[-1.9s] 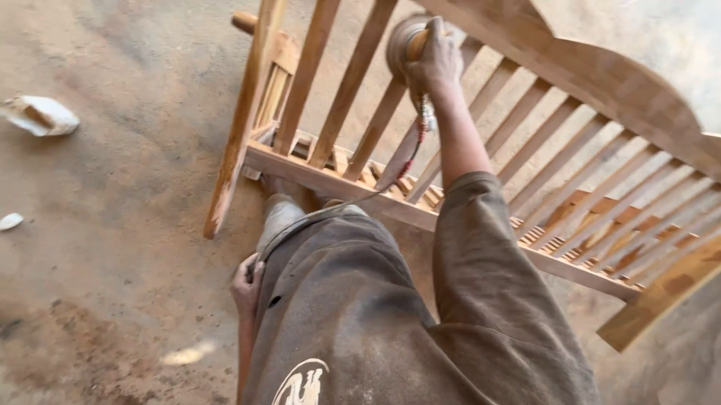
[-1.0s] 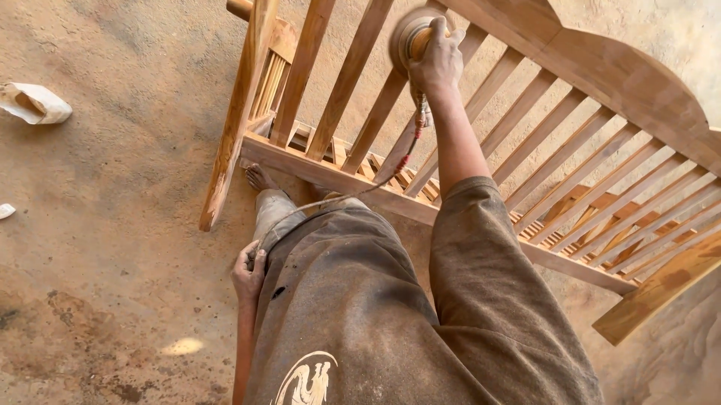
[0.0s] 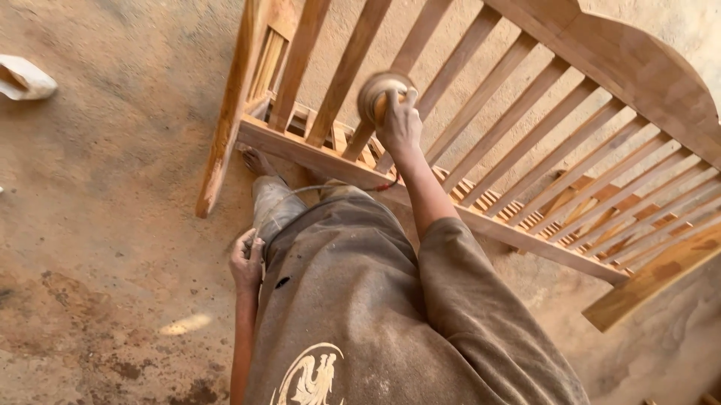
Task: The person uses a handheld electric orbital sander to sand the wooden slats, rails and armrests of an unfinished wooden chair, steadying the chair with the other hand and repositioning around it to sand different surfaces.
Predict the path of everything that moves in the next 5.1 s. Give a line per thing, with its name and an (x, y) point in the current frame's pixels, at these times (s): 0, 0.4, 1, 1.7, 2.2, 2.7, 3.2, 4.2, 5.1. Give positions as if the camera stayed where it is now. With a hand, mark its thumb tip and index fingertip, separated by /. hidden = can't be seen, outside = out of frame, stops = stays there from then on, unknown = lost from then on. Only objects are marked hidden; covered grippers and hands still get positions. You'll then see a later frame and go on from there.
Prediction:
orange electric disc sander: (386, 101) (421, 35) (413, 37) (409, 51) (432, 35) (374, 115) (426, 58) (394, 66) (385, 95)
power cord with red tape: (324, 187) (340, 190) (343, 187) (345, 183) (344, 185) (320, 187) (340, 192) (341, 191) (321, 194)
left hand: (259, 234)/(255, 225) (258, 231)/(257, 221) (261, 226)/(260, 216) (259, 222)/(260, 214) (261, 222)/(262, 215) (262, 220)/(261, 213) (265, 229)/(265, 221) (271, 218)/(271, 210) (252, 218)/(253, 209)
right hand: (380, 113)/(394, 83) (421, 53)/(438, 10) (405, 53)/(429, 12) (399, 63)/(423, 28) (424, 43)/(455, 2) (370, 130)/(380, 99) (418, 57)/(436, 29) (389, 68)/(401, 50) (379, 104)/(395, 81)

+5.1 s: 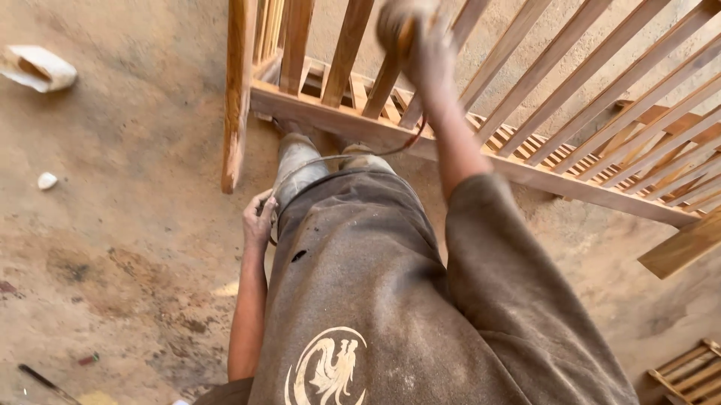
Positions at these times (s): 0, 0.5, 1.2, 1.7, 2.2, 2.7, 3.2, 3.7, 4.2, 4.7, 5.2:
orange electric disc sander: (406, 32) (395, 81) (398, 40) (406, 52) (391, 95) outside (394, 84) (452, 49) (415, 45) (423, 26) (404, 74)
power cord with red tape: (344, 156) (323, 148) (310, 134) (313, 139) (305, 135) (324, 128) (299, 144) (326, 148) (370, 162) (391, 180) (395, 182)
left hand: (275, 189)/(275, 180) (269, 177)/(269, 169) (255, 144)/(256, 138) (247, 153)/(249, 148) (248, 160)/(251, 155) (243, 160)/(246, 154) (230, 173)/(236, 167) (251, 170)/(253, 164) (387, 123)/(362, 104) (451, 27)/(395, 43) (421, 68)/(387, 91)
right hand: (399, 44)/(416, 11) (388, 93)/(401, 66) (389, 56)/(410, 20) (400, 56)/(423, 23) (388, 94)/(405, 68) outside (391, 94)/(413, 66) (433, 67)/(459, 24) (421, 70)/(386, 53) (426, 61)/(409, 24) (416, 93)/(404, 65)

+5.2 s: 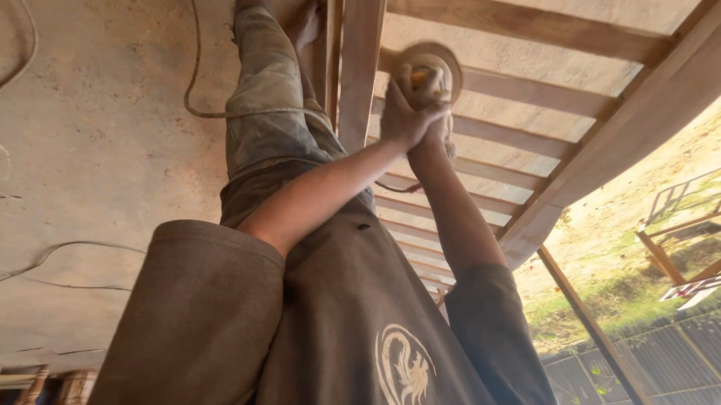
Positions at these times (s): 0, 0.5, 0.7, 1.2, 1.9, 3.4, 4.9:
orange electric disc sander: (426, 79) (422, 74) (419, 67) (485, 100) (434, 85) (424, 84) (518, 92)
power cord with red tape: (299, 110) (297, 114) (296, 112) (300, 115) (303, 117) (299, 118) (319, 95)
left hand: (449, 103)/(404, 65) (440, 101)/(400, 65) (432, 90)/(394, 60) (502, 139)/(464, 84) (450, 115)/(413, 79) (439, 111)/(405, 80) (528, 138)/(518, 89)
right hand: (405, 96)/(425, 71) (412, 91)/(426, 79) (396, 80)/(410, 70) (472, 115)/(471, 110) (419, 96)/(422, 96) (405, 87)/(416, 82) (507, 90)/(518, 87)

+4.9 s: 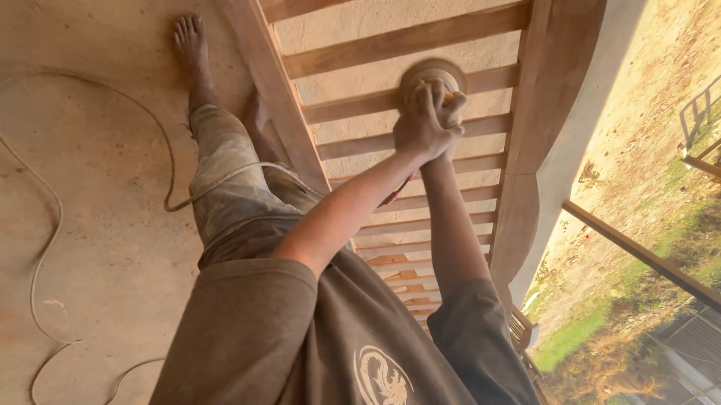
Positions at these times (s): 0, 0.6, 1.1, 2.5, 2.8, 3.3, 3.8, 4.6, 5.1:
orange electric disc sander: (434, 94) (402, 103) (342, 118) (394, 89) (402, 87) (375, 96) (348, 106) (370, 45) (465, 18)
power cord with red tape: (265, 164) (252, 134) (251, 95) (321, 168) (324, 162) (333, 164) (283, 379) stops
left hand: (458, 129)/(431, 92) (415, 141)/(391, 83) (356, 156)/(349, 97) (393, 133)/(389, 74) (408, 134)/(416, 71) (442, 132)/(426, 104) (346, 151)/(348, 78) (359, 98)/(375, 11) (452, 67)/outside
right hand: (425, 97)/(436, 89) (387, 109)/(401, 103) (331, 118)/(350, 113) (371, 96)/(392, 88) (388, 87)/(414, 82) (406, 95)/(425, 91) (328, 104)/(351, 99) (361, 31)/(388, 27) (454, 2)/(482, 2)

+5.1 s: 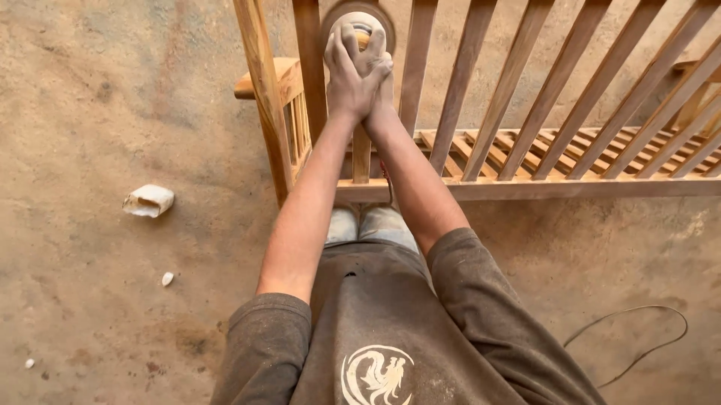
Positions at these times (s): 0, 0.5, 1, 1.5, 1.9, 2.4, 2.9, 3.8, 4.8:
orange electric disc sander: (358, 37) (358, 74) (366, 32) (365, 80) (366, 69) (355, 67) (369, 53) (358, 126) (359, 150)
power cord with red tape: (665, 311) (382, 193) (390, 180) (394, 192) (398, 190) (395, 187) (448, 219) (575, 295) (575, 295)
left hand: (395, 56)/(333, 12) (403, 92)/(353, 52) (424, 38)/outside (413, 91)/(367, 57) (415, 75)/(361, 42) (408, 74)/(349, 42) (423, 59)/(385, 25) (396, 137)/(353, 101) (395, 157)/(353, 128)
right hand: (343, 50)/(349, 17) (340, 66)/(349, 35) (353, 20)/outside (376, 77)/(367, 66) (367, 68)/(367, 55) (349, 72)/(353, 48) (369, 48)/(370, 29) (346, 132)/(356, 106) (354, 140)/(371, 117)

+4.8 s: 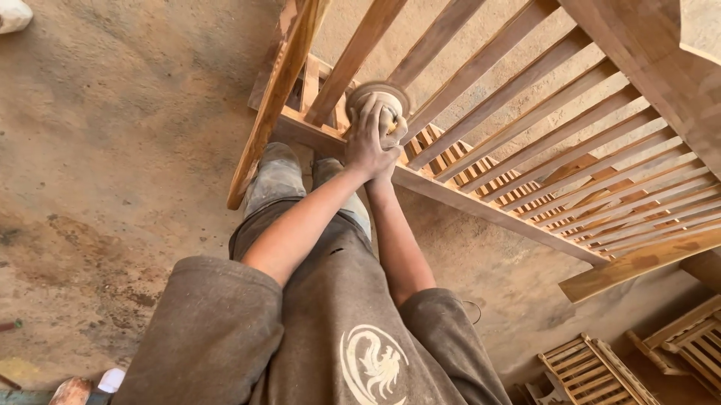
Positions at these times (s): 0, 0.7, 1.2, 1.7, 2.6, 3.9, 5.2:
orange electric disc sander: (379, 113) (458, 42) (381, 108) (452, 31) (384, 122) (377, 129) (440, 144)
power cord with red tape: (477, 309) (477, 309) (477, 309) (368, 162) (249, 233) stops
left hand: (407, 137)/(386, 85) (495, 85)/(503, 49) (412, 131)/(387, 81) (500, 49)/outside (403, 142)/(386, 89) (399, 138)/(361, 115) (463, 178)/(444, 141)
right hand: (380, 99)/(411, 85) (468, 62)/(470, 42) (372, 107)/(400, 87) (471, 20)/outside (406, 121)/(385, 103) (379, 133)/(374, 120) (418, 176)/(430, 157)

